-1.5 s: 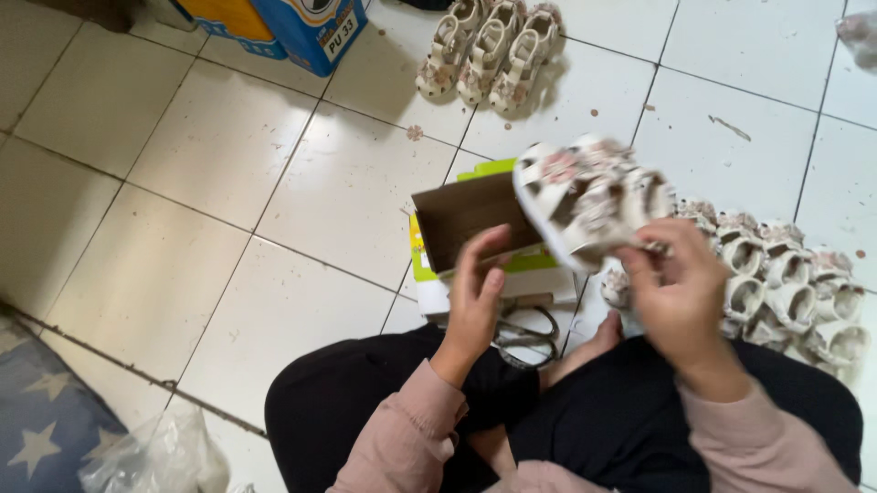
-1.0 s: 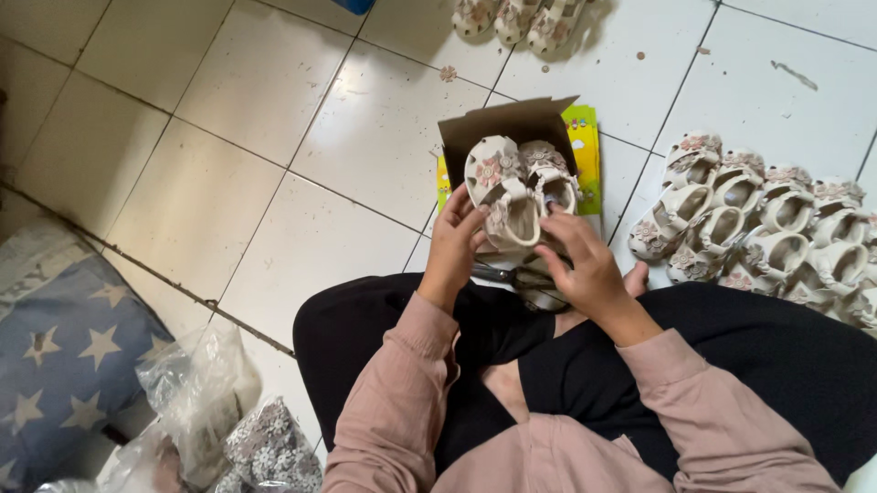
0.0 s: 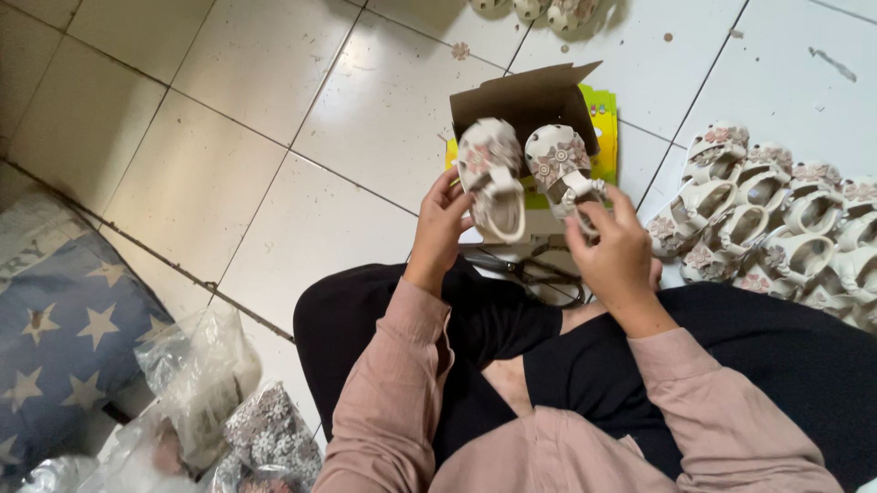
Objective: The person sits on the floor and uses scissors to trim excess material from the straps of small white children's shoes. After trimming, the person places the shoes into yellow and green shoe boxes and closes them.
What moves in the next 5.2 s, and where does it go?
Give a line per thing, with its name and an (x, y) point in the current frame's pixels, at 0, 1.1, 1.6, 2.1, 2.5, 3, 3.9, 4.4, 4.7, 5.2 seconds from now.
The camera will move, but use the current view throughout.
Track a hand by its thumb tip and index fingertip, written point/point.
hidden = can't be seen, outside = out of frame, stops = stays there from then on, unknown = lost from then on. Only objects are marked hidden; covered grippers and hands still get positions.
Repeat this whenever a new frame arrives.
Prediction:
white child's shoe with flowers: (492, 175) (511, 170) (525, 148) (520, 179) (524, 174) (524, 174) hidden hidden hidden hidden
white child's shoe with flowers: (565, 173) hidden hidden (534, 146) (534, 146) (534, 146) hidden hidden hidden hidden
yellow and green shoe box: (528, 133) (528, 133) (526, 155) (526, 168) (525, 170) (526, 165) (529, 162) (531, 167) (591, 163) outside
left hand: (474, 194)/(473, 163) (483, 187)/(487, 145) (477, 195)/(466, 130) (483, 191)/(473, 137) (477, 193)/(466, 160) (489, 189)/(468, 180) (512, 204)/(516, 143) (493, 210)/(510, 147) (559, 235)/(554, 162) (477, 245)/(470, 209)
right hand: (569, 215)/(583, 202) (553, 157)/(537, 179) (560, 174)/(546, 133) (554, 195)/(531, 173) (579, 183)/(582, 155) (564, 184)/(591, 131) (530, 208)/(521, 146) (526, 214)/(522, 155) (557, 226)/(590, 188) outside

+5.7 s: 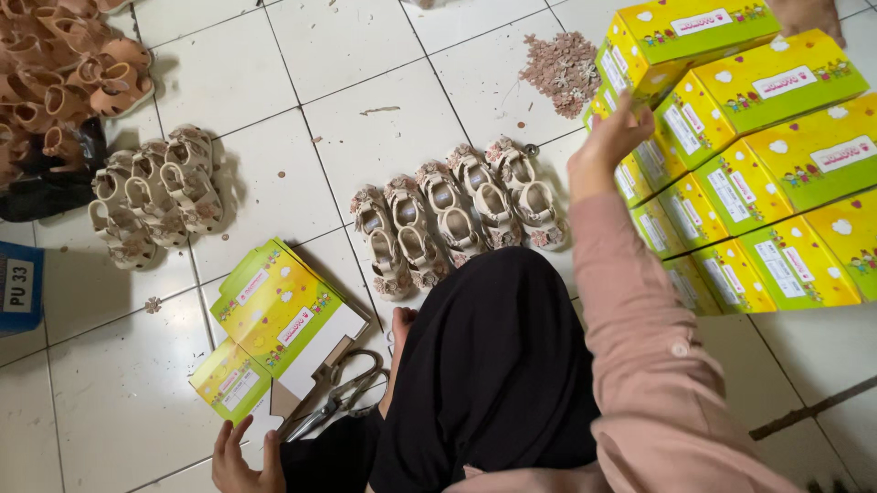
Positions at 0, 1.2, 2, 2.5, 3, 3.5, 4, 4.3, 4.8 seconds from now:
yellow and green shoe box: (685, 44) (628, 70) hidden hidden hidden hidden hidden hidden hidden
yellow and green shoe box: (277, 326) (276, 332) (209, 310) (216, 323) (262, 344) (290, 326) (306, 329) (297, 343) (262, 334)
left hand: (271, 430)/(246, 417) (256, 410)/(228, 402) (264, 387)/(211, 395) (248, 393)/(267, 358) (260, 373)/(177, 368) (272, 350)/(206, 352) (268, 353)/(240, 344) (247, 367)/(215, 361) (257, 377)/(163, 359)
right hand: (626, 70)/(646, 71) (358, 297)/(348, 270) (284, 317)/(262, 270) (302, 285)/(285, 282) (230, 330)/(215, 335) (299, 319)/(273, 260) (308, 300)/(302, 286) (304, 316)/(295, 289) (294, 342)/(305, 319)

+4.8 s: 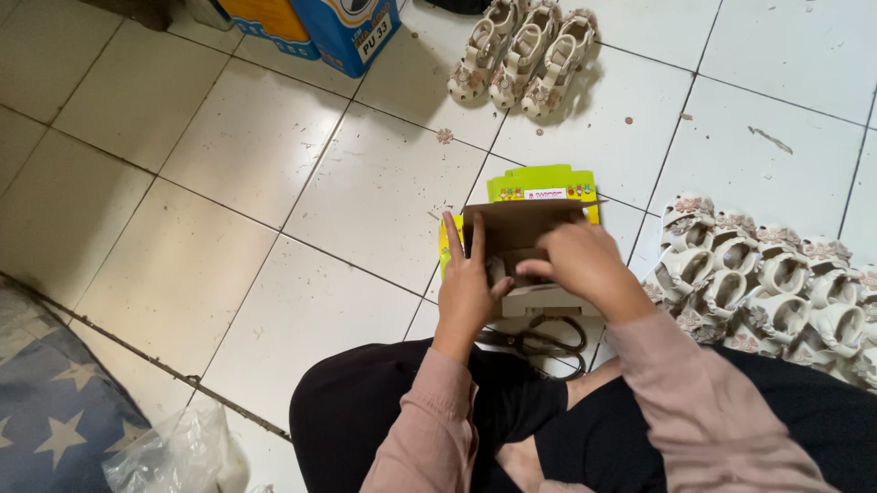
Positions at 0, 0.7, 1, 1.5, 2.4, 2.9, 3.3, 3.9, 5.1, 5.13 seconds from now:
yellow and green shoe box: (528, 249) (533, 244) (538, 250) (539, 234) stops
white child's shoe with flowers: (552, 79) (552, 79) (562, 91) (628, 192) (522, 312) (473, 310) (438, 286) (445, 282) stops
white child's shoe with flowers: (580, 30) (580, 30) (606, 41) (706, 213) (628, 300) stops
large metal scissors: (534, 340) (534, 340) (534, 340) (534, 340) (544, 351) (539, 340) (584, 399) (561, 393) stops
left hand: (511, 283)/(473, 208) (480, 242)/(488, 228) (485, 255)/(477, 203) (550, 288)/(520, 240) (488, 336)/(537, 285) (449, 346)/(483, 273) (443, 327)/(452, 255) (465, 328)/(465, 255) (461, 336)/(457, 253) (460, 336)/(456, 252)
right hand: (535, 276)/(553, 264) (595, 78)/(568, 54) (593, 88)/(586, 74) (686, 240)/(702, 220) (548, 343)/(536, 333) (554, 347)/(526, 326) (599, 369)/(574, 369) (566, 444)/(554, 396) stops

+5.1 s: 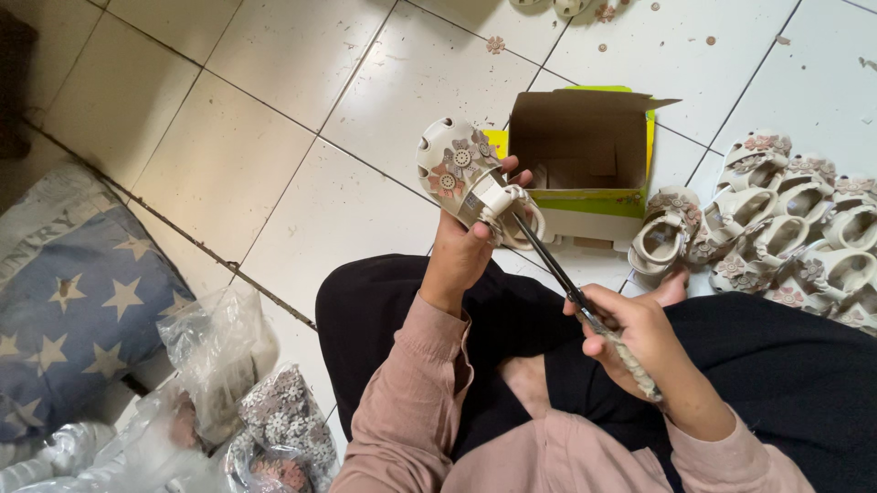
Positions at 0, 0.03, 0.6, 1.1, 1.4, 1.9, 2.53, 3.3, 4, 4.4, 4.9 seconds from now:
white child's shoe with flowers: (473, 178) (472, 178) (474, 180) (473, 180) (483, 188) (511, 205) (533, 237) (526, 257) stops
white child's shoe with flowers: (663, 231) (663, 231) (663, 231) (663, 231) (663, 231) (663, 231) (670, 212) (502, 200) (484, 205) (474, 202) (471, 201)
large metal scissors: (578, 299) (578, 298) (577, 305) (578, 303) (607, 273) (720, 205) (750, 218) (623, 271) (596, 266) (585, 265) (582, 263)
left hand: (481, 228)/(490, 154) (481, 228)/(489, 153) (488, 231)/(491, 158) (482, 228)/(489, 156) (459, 220)/(506, 173) (483, 195)/(511, 187) (528, 221)/(522, 208) (532, 229)/(482, 173) (519, 219)/(449, 176) (510, 215)/(439, 176) (510, 212)/(435, 174)
right hand: (575, 344)/(572, 311) (575, 346)/(572, 311) (567, 358)/(573, 309) (573, 350)/(572, 309) (579, 308)/(614, 258) (690, 225)/(719, 207) (681, 242)/(720, 219) (608, 302)/(634, 258) (588, 289)/(611, 248) (578, 287)/(601, 252) (572, 288)/(597, 248)

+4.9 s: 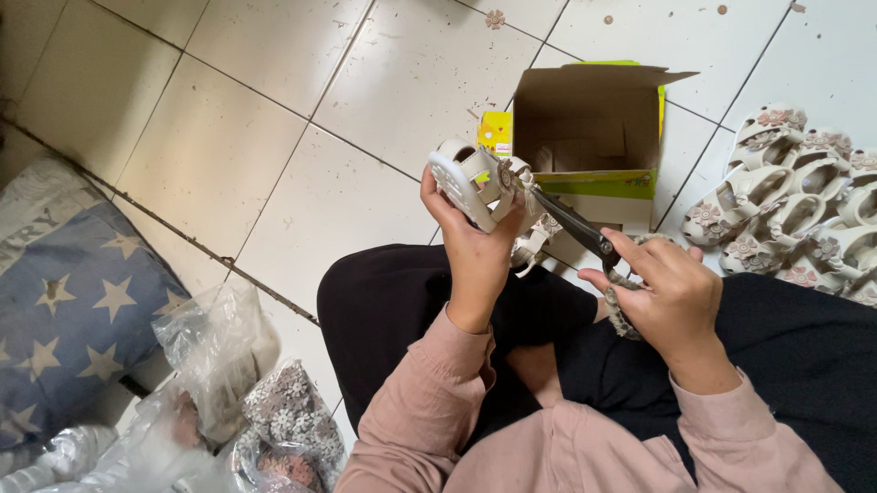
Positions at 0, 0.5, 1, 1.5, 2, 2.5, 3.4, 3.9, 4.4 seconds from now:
yellow and green shoe box: (589, 130) (589, 130) (589, 130) (589, 130) (585, 133) (583, 134) (584, 152) (580, 140) (582, 145)
white child's shoe with flowers: (532, 246) (532, 246) (532, 246) (532, 246) (532, 246) (532, 246) (511, 244) (611, 178) (571, 166)
white child's shoe with flowers: (480, 186) (491, 185) (526, 185) (629, 166) (595, 137) (565, 143) (581, 140) stops
large metal scissors: (606, 251) (722, 195) (657, 210) stops
left hand: (521, 196)/(439, 158) (465, 178)/(520, 162) (473, 164)/(554, 154) (541, 187)/(562, 154) (541, 174)/(539, 100) (537, 183)/(536, 101) (537, 185)/(535, 108) (539, 191)/(533, 105) (537, 198)/(532, 109)
right hand: (584, 274)/(612, 232) (683, 221)/(704, 203) (644, 217)/(669, 202) (672, 191)/(652, 189) (643, 148)/(643, 139) (612, 149)/(607, 153) (518, 274)/(519, 237) (609, 223)/(610, 153) (588, 200)/(574, 136)

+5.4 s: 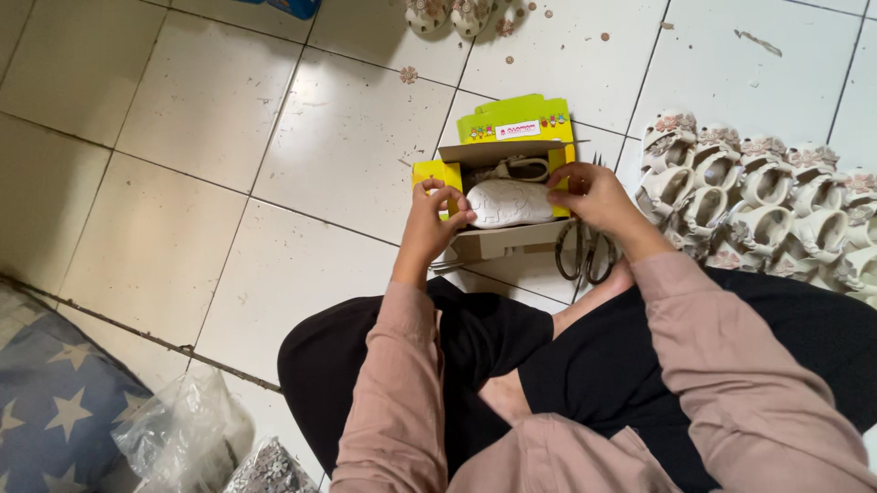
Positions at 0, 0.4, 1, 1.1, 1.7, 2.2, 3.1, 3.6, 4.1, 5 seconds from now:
yellow and green shoe box: (502, 189) (500, 187) (499, 200) (498, 194) (494, 194) (619, 182) outside outside outside hidden
left hand: (476, 216)/(462, 200) (468, 214)/(447, 198) (494, 240)/(494, 171) (491, 238)/(494, 167) (485, 239)/(495, 175) (593, 265)/(575, 192) (443, 229)/(423, 207) (439, 227)/(421, 206) (450, 229)/(431, 205) (457, 234)/(419, 188)
right hand: (552, 202)/(555, 182) (552, 199)/(568, 141) (506, 243)/(496, 179) (505, 236)/(496, 177) (510, 220)/(494, 188) (608, 237)/(616, 184) outside outside outside (549, 210)/(566, 183)

